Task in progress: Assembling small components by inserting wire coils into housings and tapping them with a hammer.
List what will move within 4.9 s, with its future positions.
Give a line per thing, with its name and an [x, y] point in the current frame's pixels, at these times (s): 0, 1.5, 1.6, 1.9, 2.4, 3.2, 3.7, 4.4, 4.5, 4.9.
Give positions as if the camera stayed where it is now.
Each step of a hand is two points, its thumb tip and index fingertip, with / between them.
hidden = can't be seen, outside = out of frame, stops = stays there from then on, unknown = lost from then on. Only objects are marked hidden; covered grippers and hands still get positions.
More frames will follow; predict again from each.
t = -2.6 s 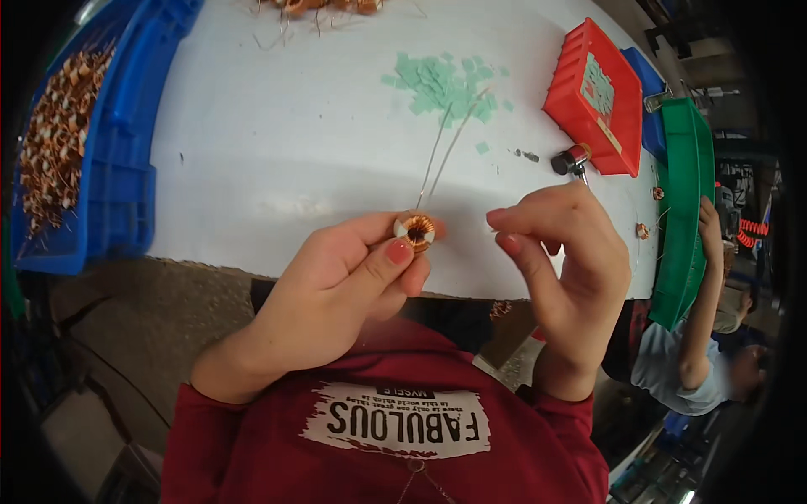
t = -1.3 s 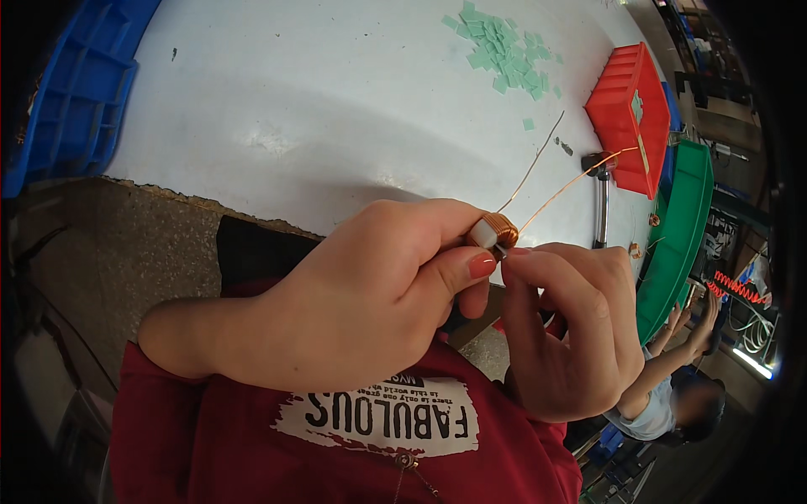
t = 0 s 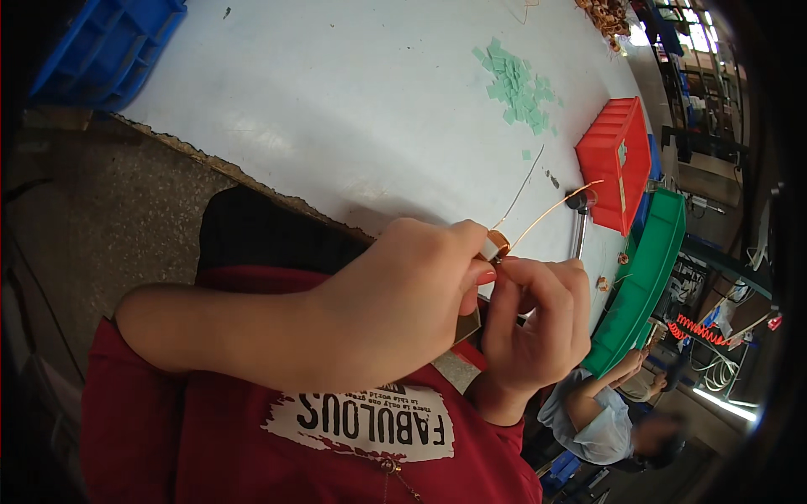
copper wire toroid coil: [496, 246] [406, 233] [406, 234] [406, 234] [409, 233] outside hidden hidden hidden hidden
small hammer with black handle: [579, 242] [566, 297] [519, 291] [555, 292] [529, 298] [558, 240] [580, 264] [565, 251] [559, 251] [523, 234]
small green spacer piece: [497, 258] [417, 239] [417, 239] hidden hidden hidden hidden hidden hidden hidden
left hand: [462, 273]/[480, 274] [395, 233]/[414, 271] [395, 233]/[414, 271] [399, 232]/[419, 269] [401, 237]/[420, 266] unknown
right hand: [502, 273]/[509, 258] [520, 334]/[525, 329] [518, 332]/[525, 328] [541, 334]/[538, 328] [528, 323]/[537, 317] [528, 274]/[514, 272] [556, 296]/[545, 288] [543, 273]/[537, 278] [542, 274]/[537, 279] [516, 273]/[527, 285]

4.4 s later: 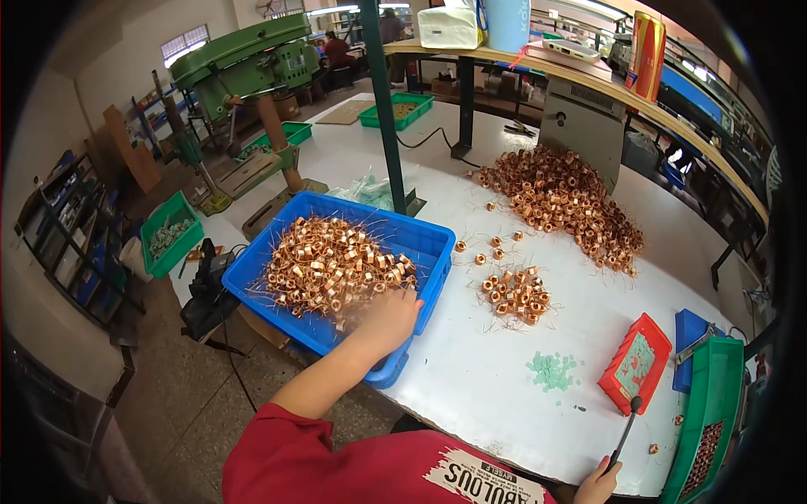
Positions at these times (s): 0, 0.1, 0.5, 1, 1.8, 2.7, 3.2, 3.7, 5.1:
small hammer with black handle: [623, 438] [617, 441] [585, 440] [592, 438] [596, 431] [593, 437] stops
left hand: [417, 305]/[411, 301] [418, 307]/[411, 305] [409, 316]/[407, 303] [410, 321]/[409, 304] [418, 318]/[413, 306] [472, 443]/[553, 364] outside unknown
right hand: [605, 459]/[607, 465] [603, 460]/[605, 465] [579, 464]/[589, 469] [583, 461]/[592, 468] [587, 458]/[600, 459] [631, 461]/[682, 388] outside/[544, 488] unknown

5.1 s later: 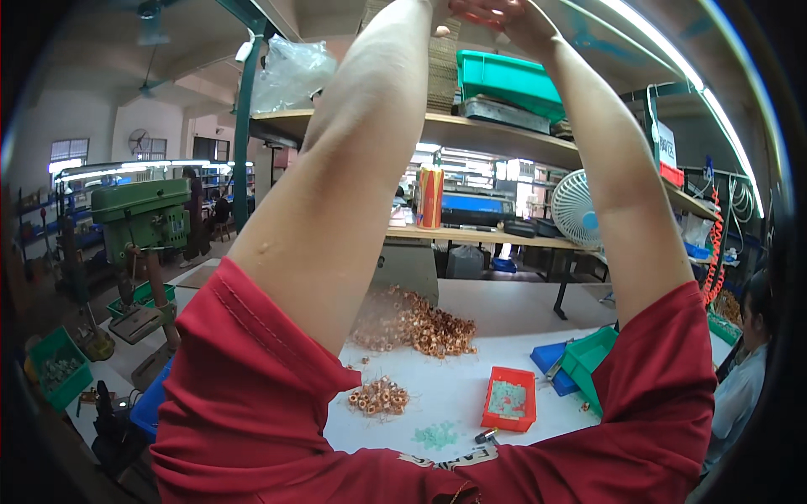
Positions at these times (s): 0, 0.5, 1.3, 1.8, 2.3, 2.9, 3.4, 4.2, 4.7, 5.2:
copper wire toroid coil: hidden hidden hidden hidden hidden [401, 399] [449, 427] hidden hidden [473, 449]
left hand: [426, 57]/[464, 40] [459, 35]/[469, 11] [436, 191]/[470, 183] [422, 443]/[418, 425] [417, 469]/[417, 455] [424, 469]/[426, 458] [441, 437]/[448, 430] [473, 453]/[474, 444] [464, 460]/[465, 454] [465, 451]/[472, 448]
right hand: outside [524, 15]/outside [473, 195]/[451, 169] [473, 383]/[467, 374] [412, 402]/[407, 396] [406, 400]/[397, 389] [461, 434]/[442, 411] [470, 438]/[459, 426] [467, 448]/[476, 441] [466, 423]/[474, 432]

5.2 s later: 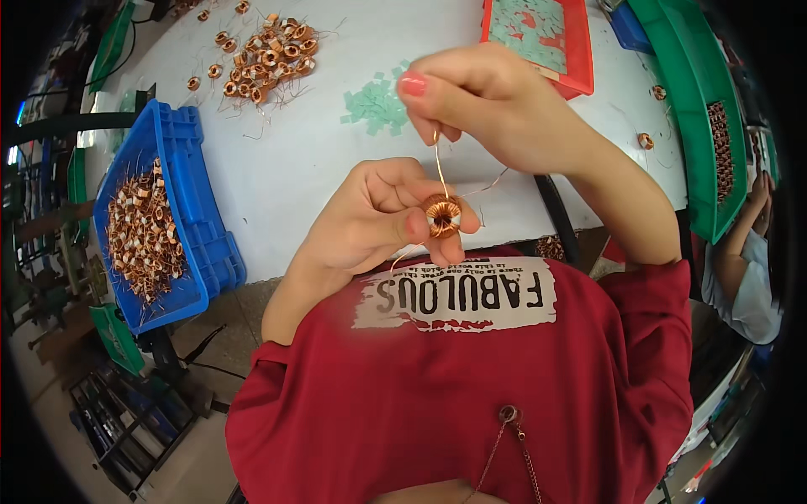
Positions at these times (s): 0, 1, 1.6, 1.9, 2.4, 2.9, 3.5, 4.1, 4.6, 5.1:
copper wire toroid coil: [441, 215] [383, 146] [382, 157] [397, 175] [449, 225] [384, 168] [372, 155] [405, 161] [430, 165] [287, 181]
left hand: [420, 223]/[443, 198] [363, 167]/[377, 122] [363, 173]/[380, 124] [408, 184]/[411, 137] [446, 237]/[436, 189] [400, 182]/[386, 143] [374, 167]/[381, 123] [439, 202]/[423, 124] [436, 179]/[445, 174] [287, 182]/[313, 183]
right hand: [417, 130]/[446, 149] [410, 237]/[420, 218] [418, 276]/[407, 286] [495, 168]/[473, 108] [471, 87]/[465, 141] [451, 151]/[445, 136] [426, 218]/[416, 217] [437, 186]/[435, 187] [454, 110]/[454, 146] [456, 63]/[453, 68]

